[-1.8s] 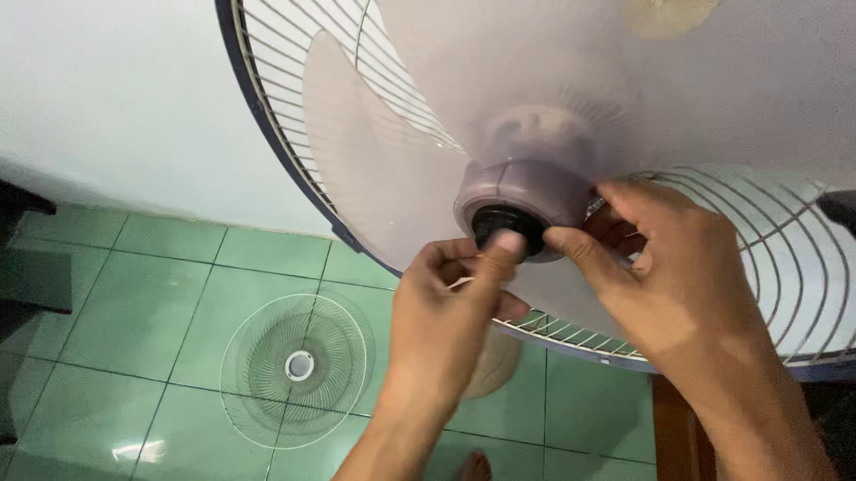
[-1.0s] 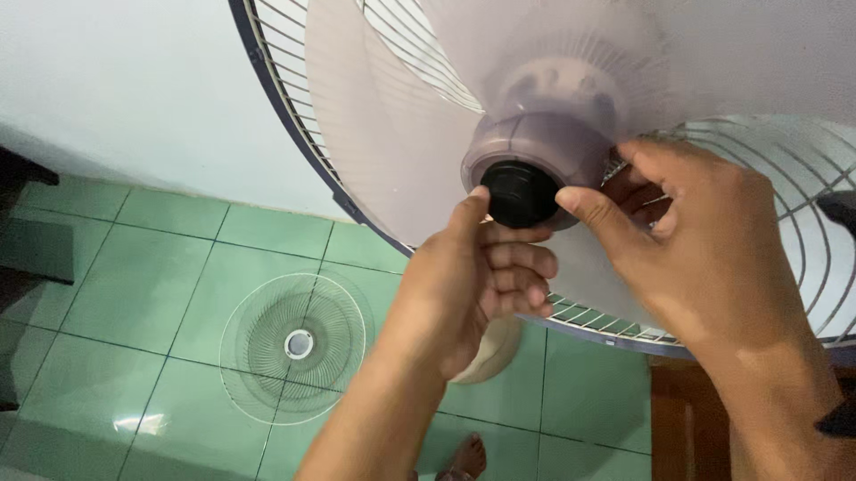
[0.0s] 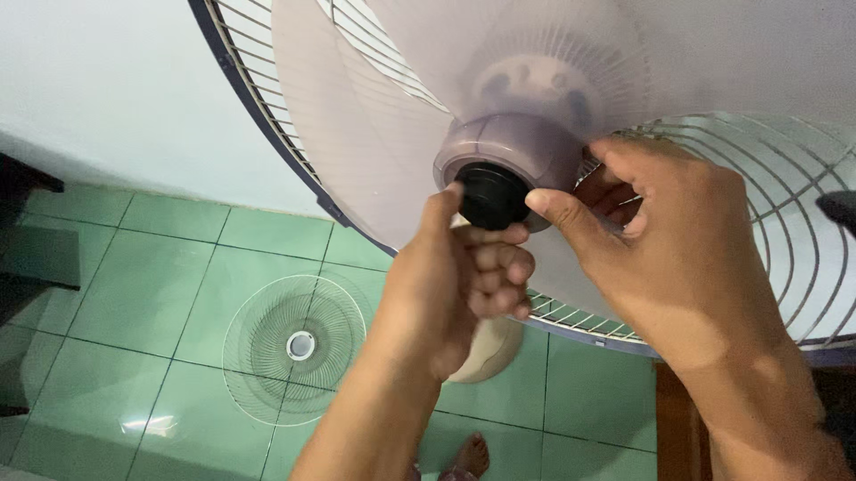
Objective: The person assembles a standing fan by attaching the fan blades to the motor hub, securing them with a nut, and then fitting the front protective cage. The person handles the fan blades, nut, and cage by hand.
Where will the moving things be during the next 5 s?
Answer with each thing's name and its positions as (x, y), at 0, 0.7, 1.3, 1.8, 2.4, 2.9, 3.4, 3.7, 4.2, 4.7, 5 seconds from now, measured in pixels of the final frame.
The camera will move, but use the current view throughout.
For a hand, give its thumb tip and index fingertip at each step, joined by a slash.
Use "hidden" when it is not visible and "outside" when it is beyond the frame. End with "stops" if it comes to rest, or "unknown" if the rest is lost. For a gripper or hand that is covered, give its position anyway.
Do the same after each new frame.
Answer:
black fan blade nut: (492, 196) (489, 190) (488, 182) (500, 184) (502, 184) (498, 192) (493, 187) (491, 216) (505, 213) (502, 203) (512, 198)
translucent purple fan blades: (510, 155) (508, 149) (508, 147) (514, 146) (517, 146) (515, 153) (511, 148) (507, 184) (517, 174) (518, 169) (524, 175)
left hand: (446, 188)/(518, 239) (423, 180)/(488, 243) (492, 183)/(476, 233) (456, 178)/(486, 230) (468, 179)/(527, 243) (487, 181)/(504, 235) (455, 173)/(505, 224) (447, 206)/(483, 252) (527, 235)/(485, 262) (523, 213)/(501, 245) (473, 247)/(467, 274)
right hand: (537, 202)/(582, 155) (534, 202)/(578, 153) (541, 199)/(579, 159) (542, 196)/(580, 161) (543, 195)/(585, 160) (537, 202)/(587, 149) (530, 195)/(589, 146) (524, 235)/(558, 208) (532, 249)/(550, 231) (538, 232)/(574, 202) (540, 344)/(561, 242)

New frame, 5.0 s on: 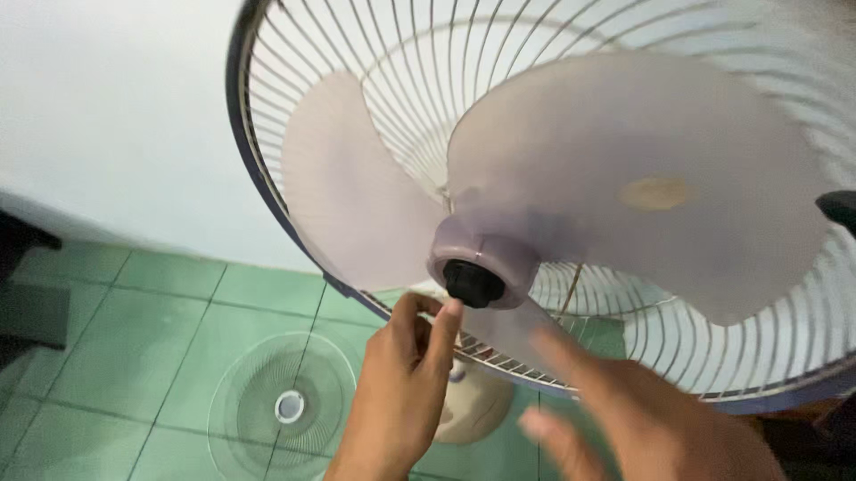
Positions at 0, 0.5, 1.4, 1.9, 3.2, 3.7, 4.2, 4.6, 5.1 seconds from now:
black fan blade nut: (473, 282) (473, 282) (473, 282) (473, 272) (469, 272) (405, 337) stops
translucent purple fan blades: (486, 250) (478, 235) (494, 231) (485, 244) (480, 239) (440, 276) stops
left hand: (450, 308)/(447, 332) (451, 315)/(452, 335) (453, 267)/(441, 274) (496, 266)/(435, 264) (457, 255)/(474, 302) (418, 284)/(439, 318) (203, 435)/(232, 439) (177, 479)/(188, 480) (254, 462)/(237, 474)
right hand: (506, 394)/(520, 304) (602, 254)/(626, 121) (601, 312)/(605, 272) (571, 324)/(576, 281) (487, 270)/(552, 277) (515, 279)/(556, 223) outside (278, 418)/(279, 419) (341, 374)/(365, 352)

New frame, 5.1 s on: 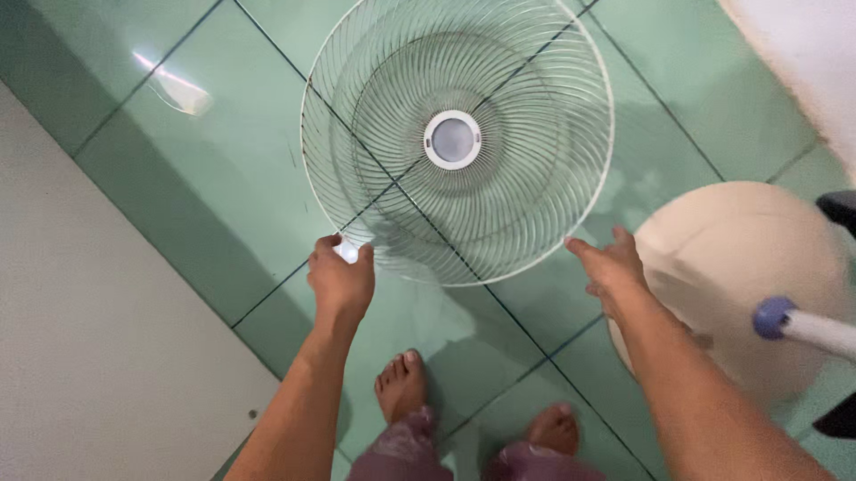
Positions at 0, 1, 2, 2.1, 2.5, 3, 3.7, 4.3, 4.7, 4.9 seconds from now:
white wire front cage: (453, 139) outside hidden hidden hidden hidden hidden hidden hidden hidden
right hand: (568, 243)/(616, 232) outside unknown

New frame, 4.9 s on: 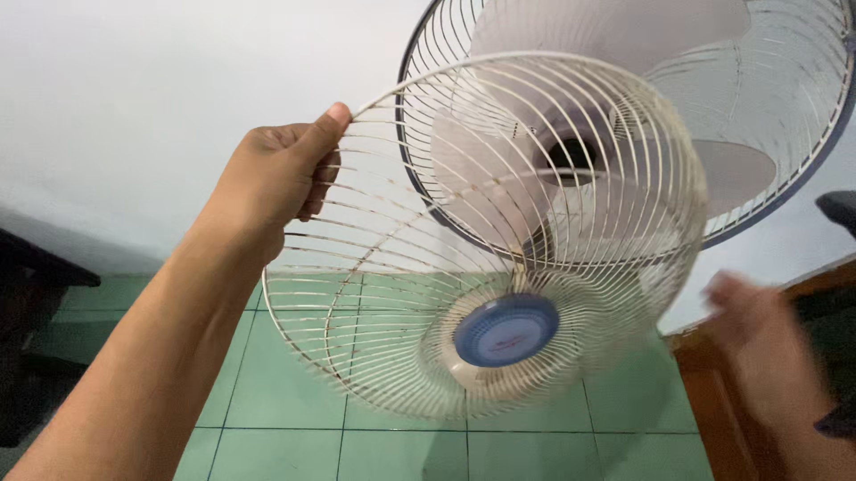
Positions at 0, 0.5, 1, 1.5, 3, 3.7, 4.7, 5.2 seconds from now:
white wire front cage: (506, 329) (511, 356) (551, 320) (568, 256) (566, 225) (568, 228) (566, 228) (582, 211)
left hand: (344, 109)/(322, 175) (472, 122)/(411, 198) (563, 27)/(491, 115) outside/(498, 6) outside outside/(467, 15) outside/(495, 0) (554, 190)/outside
right hand: (765, 286)/(724, 275) (633, 129)/(638, 96) (722, 41)/(683, 98) (745, 7)/(715, 65) outside/(781, 69) outside/(775, 67) outside/(740, 57) outside

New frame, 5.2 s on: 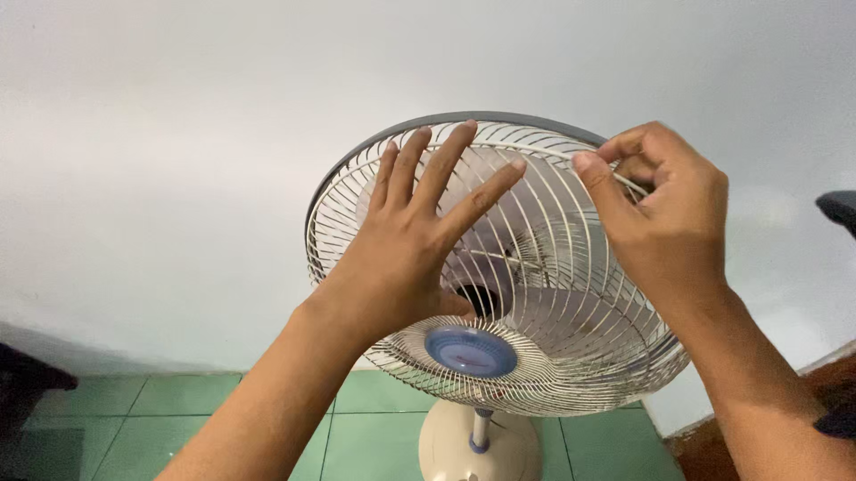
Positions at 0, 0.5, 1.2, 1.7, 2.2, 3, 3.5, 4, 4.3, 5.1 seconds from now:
white wire front cage: (471, 351) (472, 329) (501, 298) (527, 291) (530, 301) (509, 313) (503, 312) (508, 314) (506, 314) (504, 323)
left hand: (463, 319)/(521, 172) (472, 310)/(517, 150) (481, 292)/(516, 150) (489, 260)/(602, 189) (476, 262)/(593, 204) (481, 267)/(565, 213) (482, 274)/(573, 204) (489, 263)/(568, 216) (491, 265)/(581, 209) (451, 274)/(551, 244)
right hand: (584, 157)/(595, 169) (619, 241)/(665, 185) (616, 248)/(668, 196) (620, 227)/(674, 194) (663, 285)/(717, 223) (717, 238)/(697, 249) (716, 261)/(702, 257) (706, 267)/(704, 257) (712, 262)/(706, 249) (701, 234)/(687, 232)

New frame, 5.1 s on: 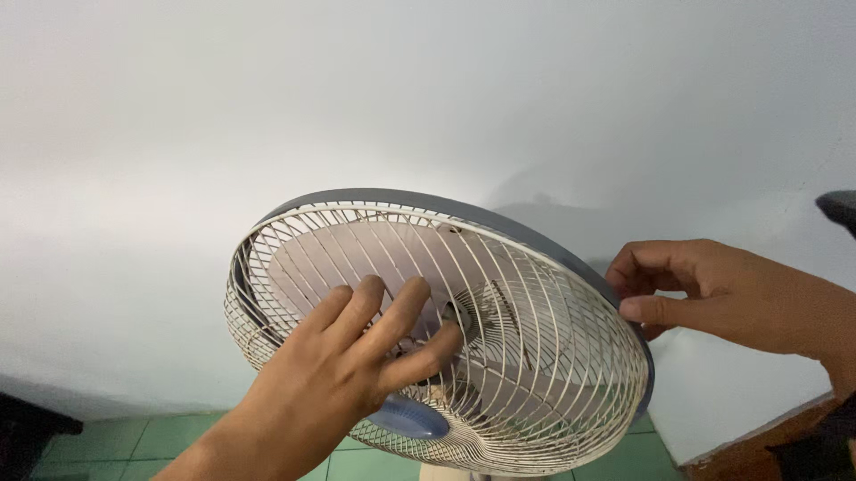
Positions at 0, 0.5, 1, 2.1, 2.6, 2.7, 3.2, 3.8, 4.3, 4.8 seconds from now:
white wire front cage: (405, 414) (404, 413) (407, 411) (406, 405) (399, 399) (394, 409) (393, 400) (401, 396) (399, 401) (392, 405)
left hand: (352, 362)/(447, 334) (351, 357)/(449, 338) (355, 352)/(454, 330) (351, 357)/(451, 303) (347, 350)/(450, 296) (355, 355)/(463, 293) (401, 330)/(488, 314) (436, 347)/(489, 343) (200, 239)/(259, 248) (227, 253)/(268, 260)
right hand: (616, 307)/(611, 298) (619, 331)/(622, 314) (610, 328)/(630, 303) (608, 309)/(621, 286) (487, 407)/(492, 302) (462, 415)/(483, 304) (458, 370)/(510, 288) (461, 348)/(526, 283) (481, 358)/(545, 315) (492, 355)/(555, 308)

